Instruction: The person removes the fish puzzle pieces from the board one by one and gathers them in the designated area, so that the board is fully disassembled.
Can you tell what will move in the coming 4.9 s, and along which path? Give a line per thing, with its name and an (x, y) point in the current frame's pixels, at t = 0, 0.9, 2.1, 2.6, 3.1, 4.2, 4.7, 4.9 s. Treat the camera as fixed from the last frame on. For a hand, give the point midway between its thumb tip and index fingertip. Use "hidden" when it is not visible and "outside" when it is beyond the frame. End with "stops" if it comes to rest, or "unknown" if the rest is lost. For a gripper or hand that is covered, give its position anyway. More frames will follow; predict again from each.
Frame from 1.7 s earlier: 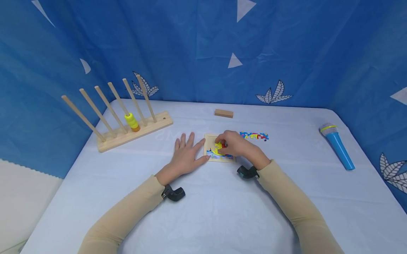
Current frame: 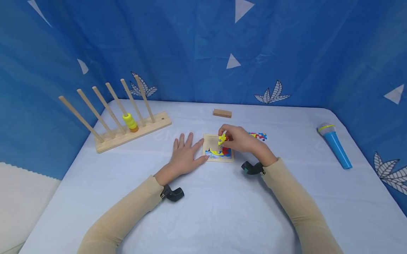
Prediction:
yellow fish-body puzzle piece: (222, 139) (253, 140) (251, 140) (250, 141) (250, 141) hidden (252, 140) (252, 140)
right hand: (221, 142) (253, 141) (254, 141) (255, 143) (255, 144) (223, 144) (223, 149) (224, 150)

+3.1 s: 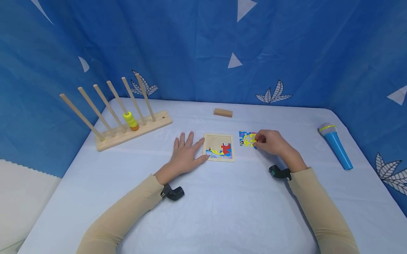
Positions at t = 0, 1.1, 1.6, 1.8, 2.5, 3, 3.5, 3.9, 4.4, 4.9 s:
red fish-tail puzzle piece: (226, 146) (226, 146) (227, 146) (227, 146) (227, 145) (228, 144) (228, 143) (233, 142) (261, 137) (265, 142)
right hand: (256, 144) (223, 143) (224, 149) (224, 149) (225, 150) (226, 149) (226, 148) (235, 141) (263, 138) (266, 142)

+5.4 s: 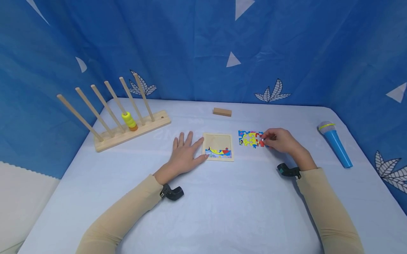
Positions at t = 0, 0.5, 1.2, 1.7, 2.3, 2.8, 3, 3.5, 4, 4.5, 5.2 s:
light blue corner puzzle piece with yellow edge: (209, 152) (209, 152) (209, 152) (209, 152) (209, 152) (209, 152) (209, 152) (209, 152) (209, 151) (209, 150) (214, 145)
right hand: (264, 141) (264, 141) (264, 142) (265, 139) (256, 138) (215, 146) (209, 150) (206, 155) (206, 155) (207, 153) (212, 146)

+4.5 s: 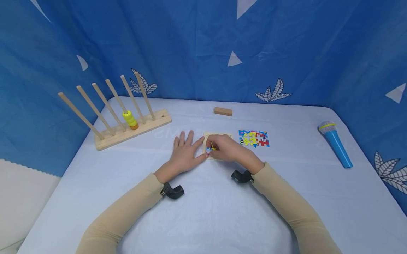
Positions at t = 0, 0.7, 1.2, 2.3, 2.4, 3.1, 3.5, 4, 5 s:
light blue corner puzzle piece with yellow edge: (210, 150) (215, 144) (239, 142) (245, 148) (245, 148) (244, 150) (244, 150) (244, 150) hidden
right hand: (208, 152) (213, 146) (239, 142) (244, 150) (244, 150) (245, 152) (245, 152) (245, 150) (219, 150)

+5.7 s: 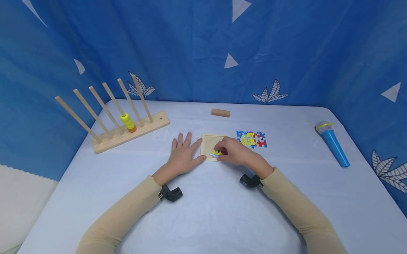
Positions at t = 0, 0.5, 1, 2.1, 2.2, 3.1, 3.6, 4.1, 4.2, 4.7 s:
yellow and blue edge puzzle piece: (216, 154) (216, 154) (217, 153) (221, 148) (224, 147) (254, 150) stops
right hand: (215, 156) (215, 157) (215, 156) (220, 148) (223, 146) (257, 149) stops

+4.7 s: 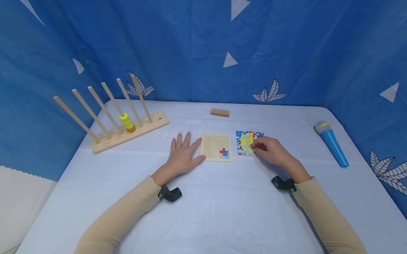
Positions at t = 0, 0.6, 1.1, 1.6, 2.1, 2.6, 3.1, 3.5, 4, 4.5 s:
red and blue corner puzzle piece: (224, 152) (224, 152) (224, 152) (224, 152) (224, 152) (225, 152) (225, 152) (227, 149) (251, 144) (265, 147)
right hand: (253, 150) (255, 150) (249, 141) (226, 145) (220, 156) (221, 157) (221, 157) (223, 155) (248, 148) (265, 149)

